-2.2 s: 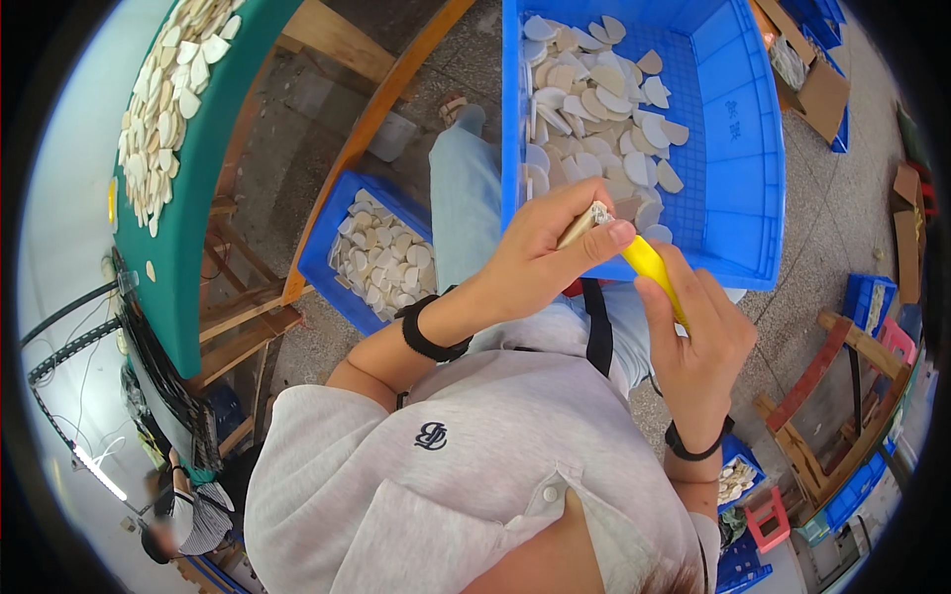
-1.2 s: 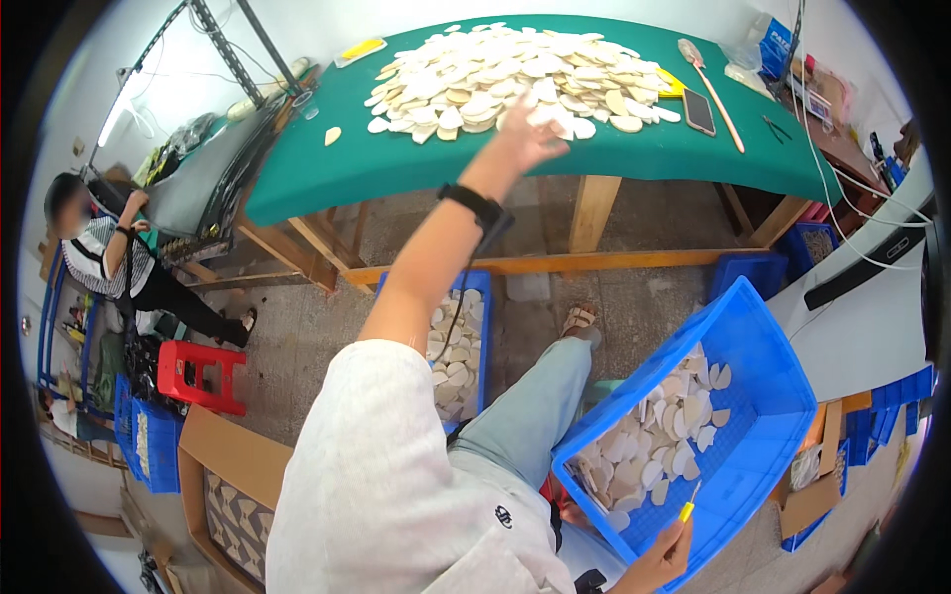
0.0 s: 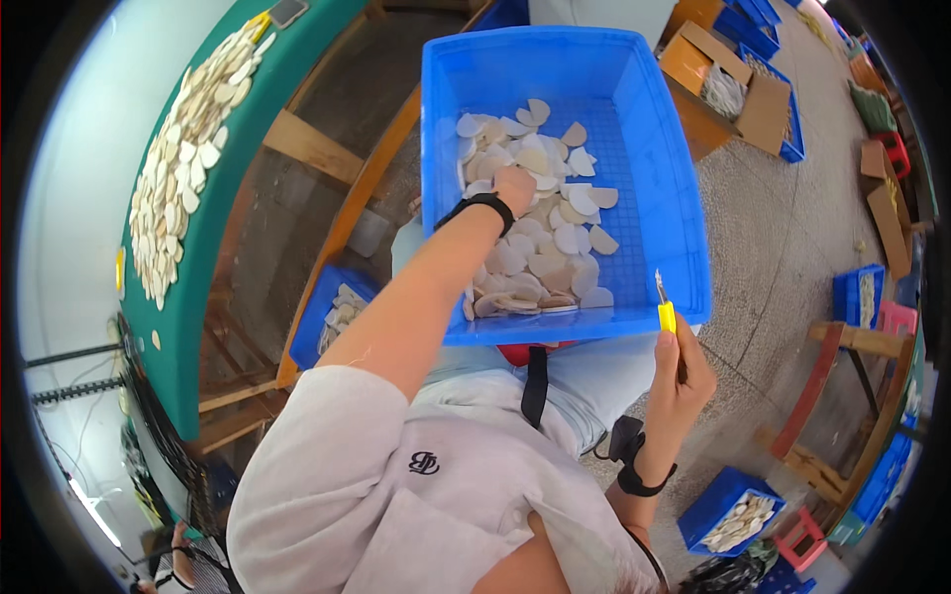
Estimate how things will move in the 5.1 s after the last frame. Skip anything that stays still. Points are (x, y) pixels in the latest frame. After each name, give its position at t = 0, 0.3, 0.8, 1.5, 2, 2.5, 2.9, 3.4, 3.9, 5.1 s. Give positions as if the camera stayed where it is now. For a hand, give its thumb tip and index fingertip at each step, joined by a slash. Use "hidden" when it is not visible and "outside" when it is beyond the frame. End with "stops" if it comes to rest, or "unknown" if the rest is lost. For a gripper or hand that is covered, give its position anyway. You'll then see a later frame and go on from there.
yellow utility knife: (667, 319) (675, 299) (613, 268) (531, 322) (523, 324) (539, 301) (519, 327) (549, 293) (522, 322) (539, 304)
white half-round pad: hidden (597, 232) (551, 279) (471, 283) (472, 280) (471, 288) (467, 288) (461, 295) (455, 297) (443, 299)
left hand: (519, 192)/(518, 190) (572, 247)/(580, 246) (535, 310)/(553, 246) (503, 295)/(493, 278) (502, 298)/(489, 276) (507, 300)/(489, 285) (501, 301)/(481, 283) (497, 306)/(481, 301) (480, 300)/(483, 296) (441, 258)/(454, 299)
right hand: (668, 333)/(676, 313) (646, 303)/(668, 284) (576, 282)/(578, 288) (524, 334)/(535, 293) (519, 343)/(528, 296) (531, 325)/(544, 282) (517, 346)/(524, 301) (540, 310)/(555, 274) (520, 342)/(530, 301) (533, 323)/(549, 292)

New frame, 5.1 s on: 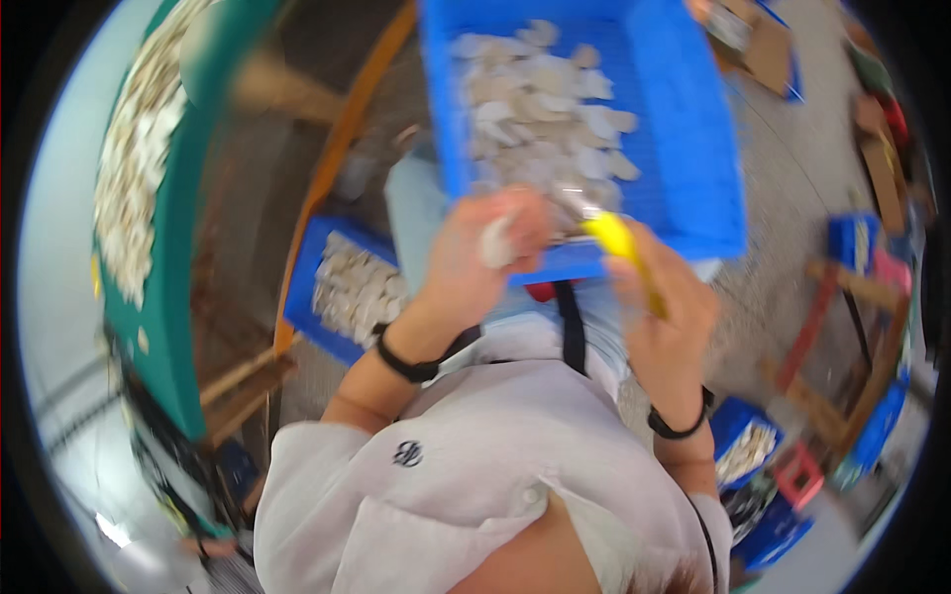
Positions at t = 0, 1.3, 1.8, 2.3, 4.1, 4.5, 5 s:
yellow utility knife: (615, 239) (601, 269) (597, 268) (649, 220) (648, 233) (595, 263) (588, 264)
white half-round pad: (498, 241) (537, 230) (536, 231) (526, 227) (516, 242) (531, 223) (523, 236)
left hand: (493, 191)/(508, 239) (578, 258)/(558, 229) (579, 245)/(547, 220) (566, 262)/(544, 246) (517, 196)/(533, 242) (551, 250)/(554, 237) (565, 244)/(548, 244)
right hand: (609, 261)/(626, 226) (598, 294)/(609, 245) (600, 293)/(615, 246) (646, 240)/(662, 207) (648, 251)/(658, 217) (598, 287)/(609, 242) (589, 291)/(603, 243)

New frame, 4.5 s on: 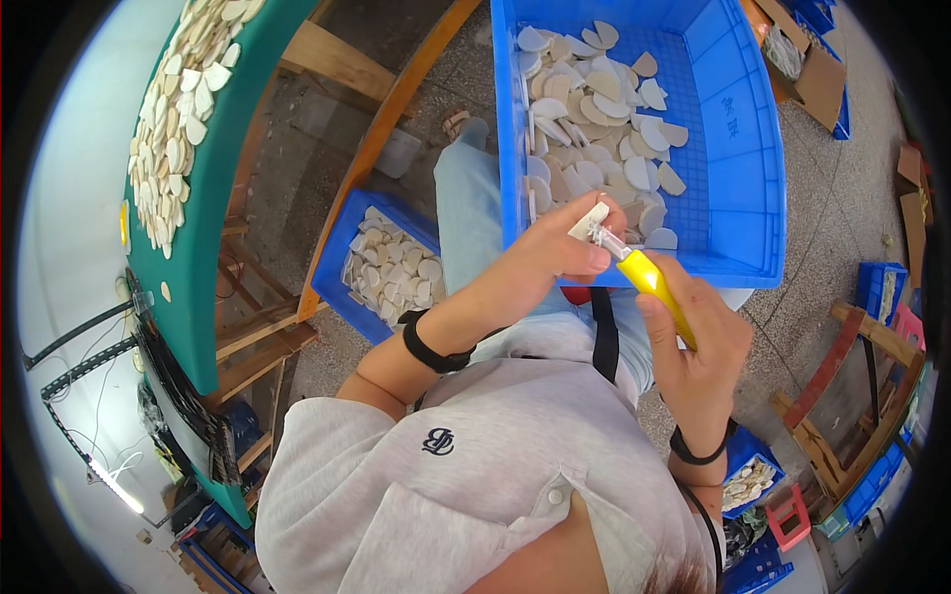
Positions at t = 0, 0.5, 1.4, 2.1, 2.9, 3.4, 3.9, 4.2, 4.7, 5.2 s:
yellow utility knife: (643, 275) (637, 275) (702, 212) (713, 209) (781, 257) (756, 252) (738, 248) (675, 268) (666, 276) (683, 246)
white half-round pad: (588, 224) (578, 236) (423, 147) hidden hidden hidden hidden hidden hidden hidden
white half-round pad: hidden hidden hidden hidden (678, 167) (690, 234) (634, 215) (619, 214) (604, 233) (588, 226)
left hand: (606, 255)/(608, 242) (618, 251)/(600, 248) (386, 137)/(441, 95) (485, 43)/(494, 39) (666, 142)/(658, 141) (672, 246)/(681, 195) (652, 267)/(674, 207) (623, 245)/(652, 211) (649, 256)/(635, 230) (621, 226)/(605, 245)
right hand: (643, 298)/(661, 256) (633, 301)/(655, 256) (702, 227)/(710, 208) (713, 230)/(720, 210) (768, 268)/(773, 250) (720, 251)/(724, 244) (704, 265)/(708, 239) (677, 287)/(681, 255) (657, 301)/(683, 252) (669, 271)/(693, 230)

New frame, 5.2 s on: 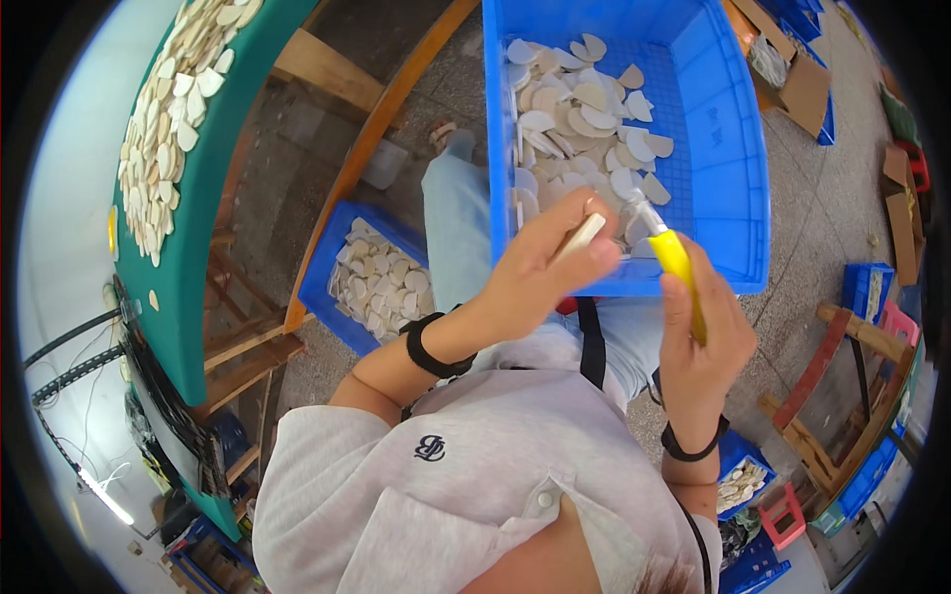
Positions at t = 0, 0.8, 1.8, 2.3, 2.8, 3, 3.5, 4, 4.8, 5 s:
yellow utility knife: (672, 255) (639, 285) (673, 268) (630, 284) (627, 288) (629, 273) (671, 261) (637, 286) (634, 280) (662, 271)
white half-round pad: (581, 238) (581, 245) (544, 249) (564, 245) (557, 257) (555, 255) (548, 255) (584, 238) (561, 260) (547, 263)
left hand: (613, 237)/(597, 255) (621, 259)/(608, 250) (552, 191)/(554, 252) (597, 244)/(588, 254) (607, 263)/(584, 259) (598, 251)/(574, 255) (564, 195)/(548, 260) (602, 249)/(605, 255) (608, 263)/(584, 247) (575, 225)/(570, 263)
right hand: (658, 280)/(682, 240) (633, 310)/(654, 262) (669, 286)/(683, 255) (627, 307)/(644, 264) (625, 314)/(645, 266) (627, 302)/(648, 258) (666, 284)/(677, 254) (637, 306)/(652, 267) (627, 305)/(650, 262) (654, 293)/(669, 259)

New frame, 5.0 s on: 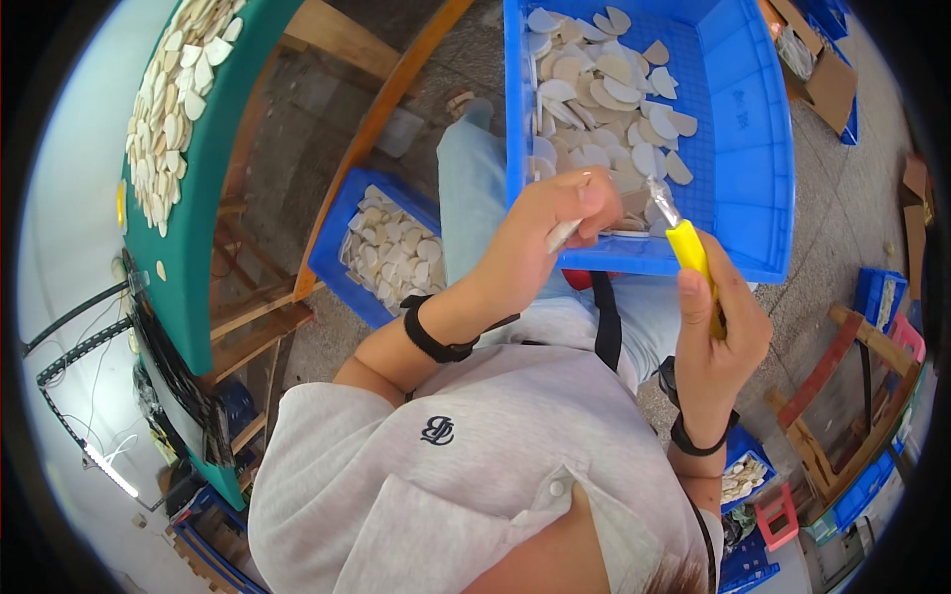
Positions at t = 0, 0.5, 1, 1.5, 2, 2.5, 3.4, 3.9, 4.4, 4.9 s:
yellow utility knife: (687, 248) (668, 256) (675, 253) (658, 258) (652, 265) (650, 251) (705, 212) (744, 221) (754, 262) (760, 275)
white half-round pad: (565, 232) (565, 222) (573, 219) (581, 216) (591, 216) (584, 220) hidden hidden hidden hidden
left hand: (595, 191)/(589, 233) (573, 155)/(572, 225) (570, 144)/(587, 214) (578, 154)/(608, 220) (630, 223)/(612, 217) (630, 219)/(605, 226) (134, 123)/(165, 84) (516, 40)/(548, 12) (572, 110)/(567, 110) (593, 117)/(589, 115)
right hand: (676, 271)/(694, 235) (671, 274)/(680, 238) (676, 271)/(684, 237) (656, 280)/(672, 239) (647, 291)/(670, 242) (653, 274)/(674, 232) (710, 227)/(713, 208) (741, 241)/(746, 222) (758, 290)/(765, 272) (756, 292)/(766, 272)

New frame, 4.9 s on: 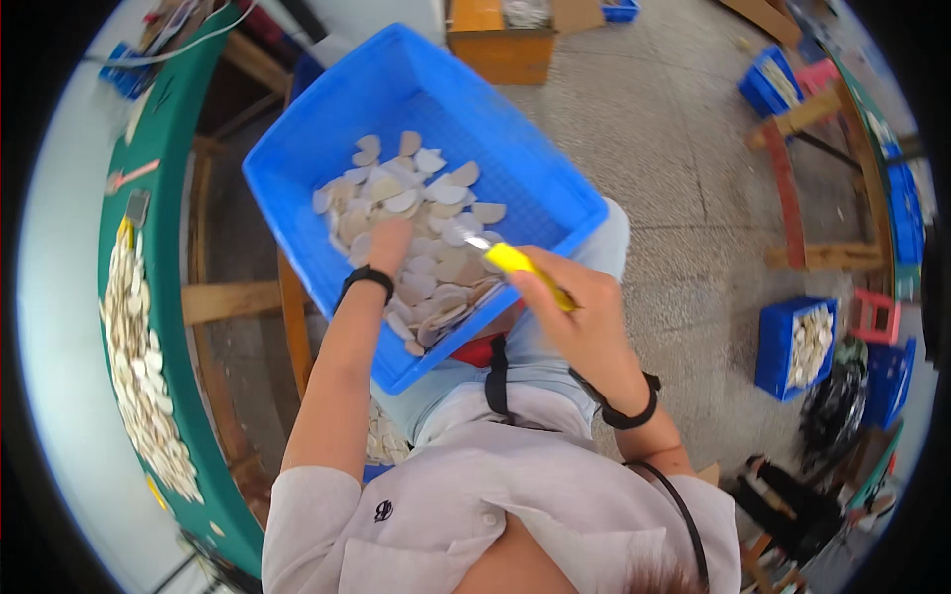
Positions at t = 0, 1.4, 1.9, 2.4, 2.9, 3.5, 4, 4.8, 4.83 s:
yellow utility knife: (514, 263) (426, 334) (426, 344) (413, 306) (410, 339) (421, 320) (407, 348) (406, 340) (406, 337)
white half-round pad: hidden (371, 341) (363, 340) (360, 346) (365, 347) (345, 356) (353, 345) (360, 355) (361, 356)
left hand: (406, 233)/(405, 233) (384, 353)/(397, 321) (385, 344)/(375, 325) (372, 332)/(381, 333) (381, 334)/(372, 327) (319, 317)/(353, 351) (368, 348)/(371, 335) (374, 339)/(375, 342) (373, 338)/(375, 342)
right hand: (519, 279)/(523, 252) (435, 350)/(422, 314) (439, 361)/(416, 321) (420, 331)/(408, 290) (421, 357)/(405, 316) (427, 331)/(419, 300) (418, 361)/(402, 326) stops

